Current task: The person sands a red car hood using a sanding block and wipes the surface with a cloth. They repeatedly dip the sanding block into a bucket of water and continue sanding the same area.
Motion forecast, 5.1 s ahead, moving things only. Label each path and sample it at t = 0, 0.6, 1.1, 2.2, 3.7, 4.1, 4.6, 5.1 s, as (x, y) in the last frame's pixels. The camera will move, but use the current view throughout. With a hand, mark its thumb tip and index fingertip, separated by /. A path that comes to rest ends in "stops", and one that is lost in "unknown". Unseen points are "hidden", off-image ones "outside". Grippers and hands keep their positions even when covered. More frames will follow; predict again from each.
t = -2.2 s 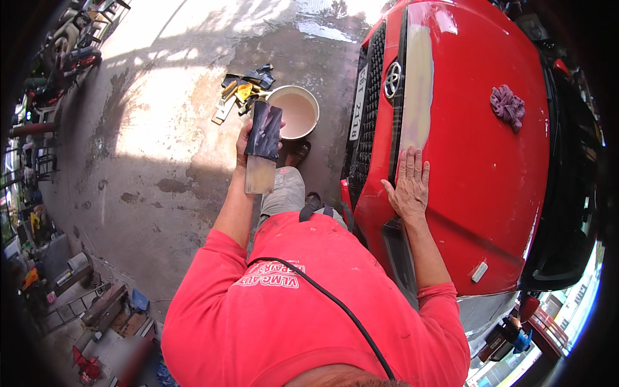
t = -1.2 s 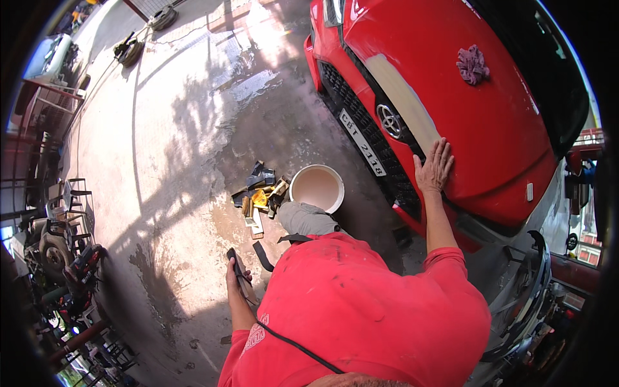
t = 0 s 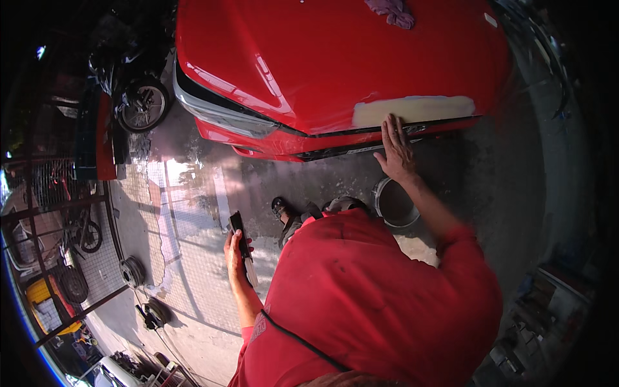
wooden sanding block: (246, 256) (330, 164) (332, 128) (389, 114) (396, 132) (346, 130) (349, 131) (356, 135)
black sandpaper sheet: (239, 234) (346, 135) (338, 114) (400, 105) (425, 118) (366, 116) (363, 119) (373, 122)
left hand: (239, 232)/(239, 227) (333, 133)/(339, 119) (319, 11)/outside (341, 18)/outside unknown
right hand: (371, 153)/(379, 123) (337, 134)/(355, 124) (320, 117)/(352, 113) (380, 105)/(406, 111) (412, 112)/(430, 126) (353, 113)/(381, 120) (348, 117)/(378, 123) (365, 119)/(391, 128)

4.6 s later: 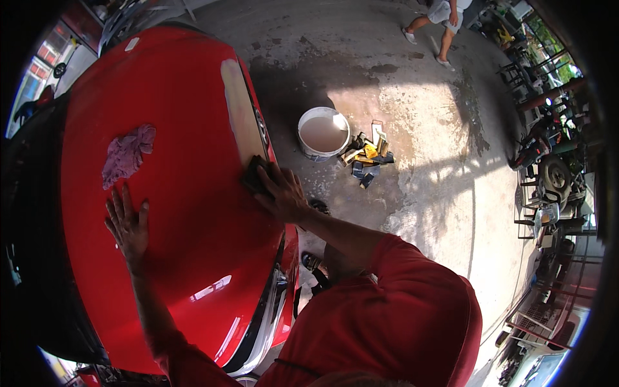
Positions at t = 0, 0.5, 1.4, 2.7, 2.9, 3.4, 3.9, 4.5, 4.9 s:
wooden sanding block: (271, 189) (274, 181) (269, 204) (268, 155) (273, 201) (268, 197) (269, 198) (261, 150) (269, 202)
black sandpaper sheet: (256, 175) (258, 165) (254, 188) (252, 124) (259, 182) (258, 185) (257, 190) (244, 117) (258, 191)
right hand: (255, 191)/(259, 160) (256, 173)/(263, 145) (249, 201)/(251, 173) (247, 139)/(259, 119) (254, 188)/(259, 162) (256, 196)/(257, 171) (257, 208)/(252, 181) (238, 134)/(246, 115) (255, 202)/(256, 172)

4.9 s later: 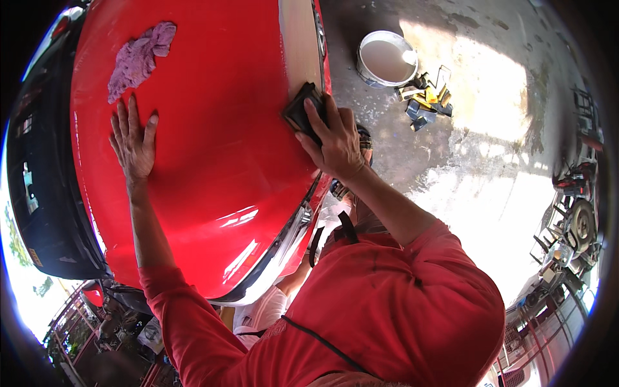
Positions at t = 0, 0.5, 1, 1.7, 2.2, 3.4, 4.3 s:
wooden sanding block: (315, 126) (314, 158) (333, 132) (329, 18) (319, 46) (328, 22) (327, 97)
black sandpaper sheet: (304, 109) (302, 145) (326, 113) outside (300, 26) outside (312, 60)
purple cloth: (139, 59) (139, 59) (139, 59) (139, 59) (139, 59) (149, 39) (146, 65)
right hand: (297, 121)/(307, 86) (297, 154)/(305, 120) (316, 123)/(330, 90) outside (299, 37)/(303, 10) (299, 6)/outside (298, 69)/(312, 38)

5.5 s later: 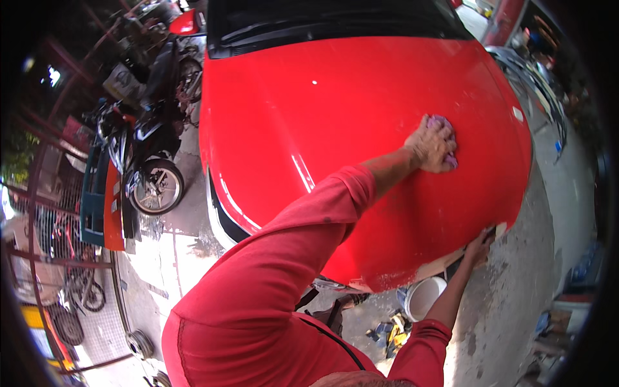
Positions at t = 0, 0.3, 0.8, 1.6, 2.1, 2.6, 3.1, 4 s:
wooden sanding block: (469, 252) (407, 270) (399, 276) (439, 256) (437, 257) (433, 261) (429, 270) (414, 300)
black sandpaper sheet: (486, 237) (415, 257) (409, 265) (457, 240) (460, 243) (447, 247) (441, 258) (432, 288)
purple cloth: (441, 138) (426, 133) (426, 134) (431, 137) (432, 135) (430, 135) (431, 132) (428, 137)
left hand: (451, 165)/(451, 144) (435, 156)/(437, 133) (428, 148)/(434, 126) (435, 149)/(438, 128) (435, 147)/(440, 126) (433, 148)/(438, 126) (433, 142)/(438, 121) (383, 276)/(407, 253)
right hand: (479, 231)/(489, 236) (406, 255)/(433, 250) (401, 259)/(425, 259) (442, 240)/(460, 241) (443, 238)/(461, 239) (432, 248)/(452, 246) (421, 258)/(441, 255) (446, 281)/(436, 275)

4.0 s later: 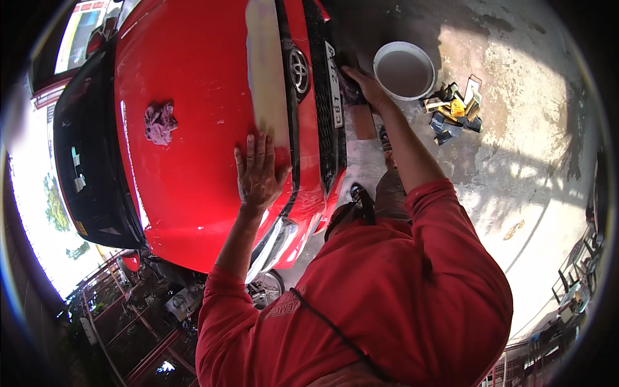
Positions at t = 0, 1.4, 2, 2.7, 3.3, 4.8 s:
wooden sanding block: (360, 114) hidden (448, 221) (468, 220) (467, 112) (401, 34)
black sandpaper sheet: (352, 87) hidden (451, 200) (473, 197) (478, 85) (464, 20)
left hand: (290, 165)/(268, 136) (306, 170)/(287, 143) (297, 77)/(275, 49) (287, 18)/outside (397, 46)/(391, 41) (379, 23)/(398, 17)

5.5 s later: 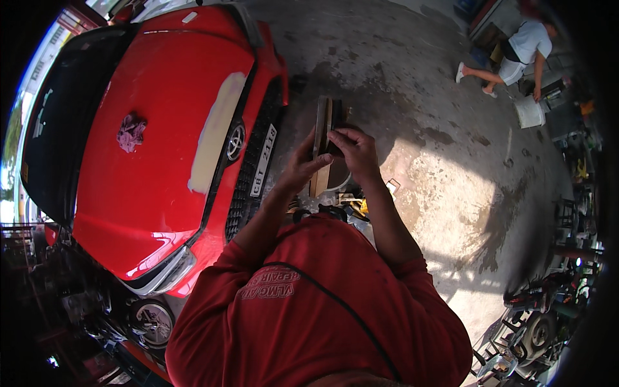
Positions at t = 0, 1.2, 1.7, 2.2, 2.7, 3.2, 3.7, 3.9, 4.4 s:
wooden sanding block: (320, 147) (285, 158) (304, 141) (311, 159) (312, 182) (306, 176) (347, 69) (341, 46) (296, 15)
black sandpaper sheet: (333, 126) (285, 123) (348, 110) (358, 95) (366, 72) (390, 89) (343, 41) (335, 30) outside
small black sanding pad: (338, 121) (345, 143) (314, 141) (325, 153) (318, 167) (327, 157) hidden hidden hidden
left hand: (331, 156)/(326, 129) (252, 135)/(287, 127) (307, 147)/(307, 136) (322, 152)/(313, 153) (325, 176)/(302, 171) (319, 171)/(293, 168) (321, 48)/(340, 53) (317, 28)/(334, 35) (284, 11)/(294, 14)
right hand: (331, 134)/(329, 132) (347, 137)/(346, 141) (366, 104)/(362, 103) (374, 87)/(371, 86) (374, 65)/(371, 66) (397, 82)/(394, 83) (355, 36)/(351, 37) (345, 27)/(344, 27) outside

